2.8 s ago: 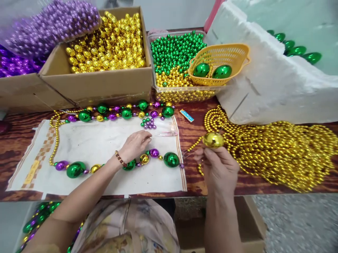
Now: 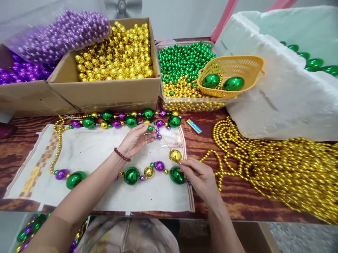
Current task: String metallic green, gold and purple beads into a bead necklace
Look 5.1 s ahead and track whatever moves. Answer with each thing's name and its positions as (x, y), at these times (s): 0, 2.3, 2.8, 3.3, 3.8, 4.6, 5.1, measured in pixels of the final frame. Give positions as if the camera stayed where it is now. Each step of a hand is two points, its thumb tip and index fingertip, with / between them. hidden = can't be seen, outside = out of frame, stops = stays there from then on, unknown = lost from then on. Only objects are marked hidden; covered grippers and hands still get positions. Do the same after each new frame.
long beading needle: (165, 141) (160, 120) (156, 131) (155, 131) (156, 130) hidden hidden
medium gold bead: (175, 155) (168, 138) (166, 145) (165, 147) (164, 144) (182, 141) (189, 142)
small green bead: (151, 129) (165, 131) (160, 138) (159, 138) (159, 136) (180, 134) (188, 135)
medium purple bead: hidden (84, 85) (141, 117) (143, 116) (148, 117) (178, 126) (186, 128)
left hand: (151, 124)/(154, 126) (78, 83)/(83, 79) (138, 113)/(139, 112) (141, 112)/(144, 112) (147, 116)/(149, 110) (181, 117)/(185, 111) (178, 92)/(183, 92)
right hand: (181, 164)/(177, 166) (171, 148)/(169, 148) (172, 153)/(168, 154) (170, 155)/(166, 157) (169, 152)/(165, 153) (183, 146)/(181, 150) (192, 146)/(188, 150)

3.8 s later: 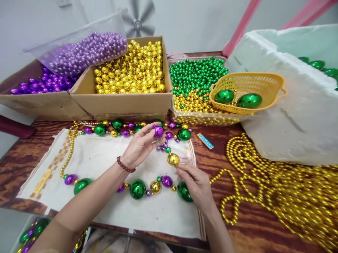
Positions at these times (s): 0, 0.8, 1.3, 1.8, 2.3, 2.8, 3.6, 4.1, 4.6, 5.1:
long beading needle: (165, 143) hidden hidden (184, 132) hidden hidden hidden hidden (217, 149) (241, 140)
medium gold bead: (173, 160) (187, 158) (190, 159) (186, 158) (181, 160) (180, 161) (179, 156) (195, 152) (162, 160) (169, 164)
small green bead: (168, 150) (188, 150) (194, 152) (187, 149) (177, 151) (176, 151) hidden hidden hidden hidden
medium purple bead: (158, 131) (185, 141) (191, 144) (183, 140) (173, 141) (171, 143) (185, 139) hidden hidden hidden
small gold bead: hidden hidden hidden (190, 114) (166, 127) (164, 127) hidden hidden hidden hidden
left hand: (158, 131)/(160, 124) (193, 134)/(197, 128) (189, 105)/(194, 106) (190, 111)/(194, 110) (166, 124)/(167, 123) (165, 123)/(167, 123) (193, 125)/(194, 126) (204, 157)/(205, 152) (194, 153)/(194, 158) (203, 157)/(202, 162)
right hand: (179, 169)/(174, 169) (194, 163)/(191, 167) (204, 164)/(199, 168) (200, 168)/(197, 173) (189, 169)/(188, 175) (188, 169)/(187, 175) (186, 163)/(184, 168) (206, 152)/(202, 154) (214, 148)/(208, 148) (221, 150)/(219, 149)

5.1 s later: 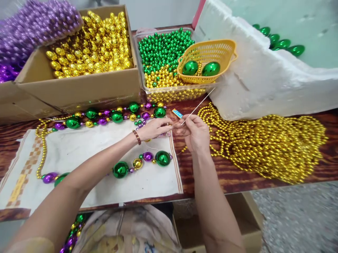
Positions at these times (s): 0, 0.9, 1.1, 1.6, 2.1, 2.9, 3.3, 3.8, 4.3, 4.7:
long beading needle: (200, 104) hidden hidden (144, 24) (110, 13) (161, 111) (162, 114) (155, 113) (138, 122) (133, 132)
medium gold bead: (152, 143) (164, 147) stops
medium purple bead: hidden (167, 136) (148, 146) stops
large green bead: (190, 68) (190, 68) (190, 68) (190, 68) (190, 68) (190, 68) (202, 59) (136, 106) (119, 114) (115, 109)
left hand: (174, 127)/(175, 132) (170, 133)/(171, 133) (155, 133)/(157, 133) (138, 141)/(141, 144) (133, 142)/(135, 144) (193, 59)/(192, 57) (200, 67)/(204, 51) (130, 94)/(140, 94) (114, 111)/(116, 109) (107, 102)/(111, 103)

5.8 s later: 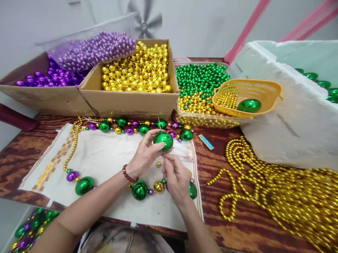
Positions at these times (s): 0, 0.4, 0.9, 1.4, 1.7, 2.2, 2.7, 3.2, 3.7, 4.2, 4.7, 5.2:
long beading needle: (160, 128) (162, 123) (204, 129) (169, 135) (163, 140) (160, 140) (162, 120) (187, 124) (209, 120) (208, 118) (211, 106) (193, 17)
large green bead: (163, 143) (167, 139) (203, 145) (178, 152) (172, 154) (170, 155) (168, 141) (171, 140) (165, 144) (156, 152) (158, 156) (160, 159)
small lilac bead: hidden hidden hidden (161, 136) (152, 128) (149, 130) (166, 129) hidden hidden hidden hidden hidden
partly strung bead necklace: (139, 190) (139, 190) (139, 190) (139, 190) (139, 190) (139, 190) (139, 190) (139, 190) (139, 190) (139, 190) (139, 190) (134, 195)
left hand: (165, 142)/(162, 132) (172, 142)/(168, 131) (161, 148)/(164, 148) (163, 137)/(162, 135) (152, 127)/(155, 126) (150, 127)/(152, 125) (169, 123)/(172, 126) (187, 128)/(184, 137) (183, 136)/(177, 144) (171, 143)/(171, 145) (161, 148)/(161, 151) (161, 150)/(163, 154)
right hand: (166, 159)/(161, 159) (170, 156)/(168, 156) (200, 156)/(201, 160) (183, 162)/(182, 165) (180, 165)/(178, 168) (178, 165)/(176, 169) (170, 150)/(170, 154) (190, 125)/(190, 126) (192, 123)/(193, 129) (193, 128)/(191, 129) (200, 107)/(196, 115) (183, 33)/(165, 52)

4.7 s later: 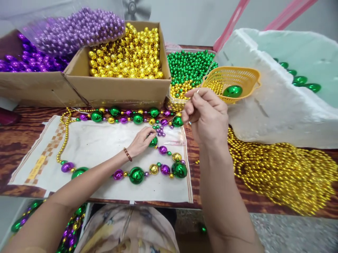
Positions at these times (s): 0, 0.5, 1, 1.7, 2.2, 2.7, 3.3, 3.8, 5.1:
long beading needle: (201, 86) outside (208, 4) (159, 126) (147, 130) (136, 140) (138, 142) (139, 145) (148, 132)
medium gold bead: hidden hidden hidden hidden (119, 72) (123, 118) (128, 122) (135, 135) (150, 147)
partly strung bead necklace: (136, 175) (132, 177) (133, 189) stops
left hand: (155, 133)/(156, 136) (156, 135)/(157, 139) (147, 135)/(149, 137) (138, 73)/(135, 67) (117, 69)/(121, 65) (121, 112)/(123, 113) (124, 117)/(128, 116) (133, 132)/(137, 128) (148, 123)/(147, 122)
right hand: (191, 86)/(187, 96) (177, 0)/(160, 20) (183, 97)/(176, 99) (158, 145)/(154, 149) (150, 151)/(145, 151) (144, 160)/(140, 160) (144, 158)/(139, 158) (141, 154)/(136, 151) (151, 155)/(148, 157)

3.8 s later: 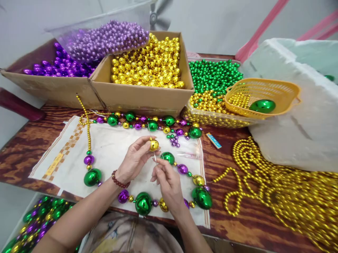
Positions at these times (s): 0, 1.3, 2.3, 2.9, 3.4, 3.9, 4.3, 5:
long beading needle: (155, 156) (165, 143) (148, 146) (147, 135) (148, 134) (148, 134) (146, 139) (146, 141)
medium gold bead: (154, 145) (167, 160) (155, 161) (153, 151) (153, 151) (153, 151) (153, 159) (153, 161)
small green bead: hidden hidden (141, 128) (150, 143) (151, 143) (151, 143) (149, 149) (150, 151)
medium purple bead: hidden hidden hidden hidden hidden (96, 77) (137, 122) (140, 125)
left hand: (153, 143)/(156, 138) (166, 133)/(165, 132) (140, 126)/(143, 123) (105, 90)/(108, 86) (93, 81)/(93, 79) (94, 75)/(95, 72) (135, 116)/(138, 119) (137, 119)/(139, 122)
right hand: (157, 166)/(152, 161) (168, 169)/(164, 170) (158, 171)/(154, 172) (155, 159)/(153, 162) unknown

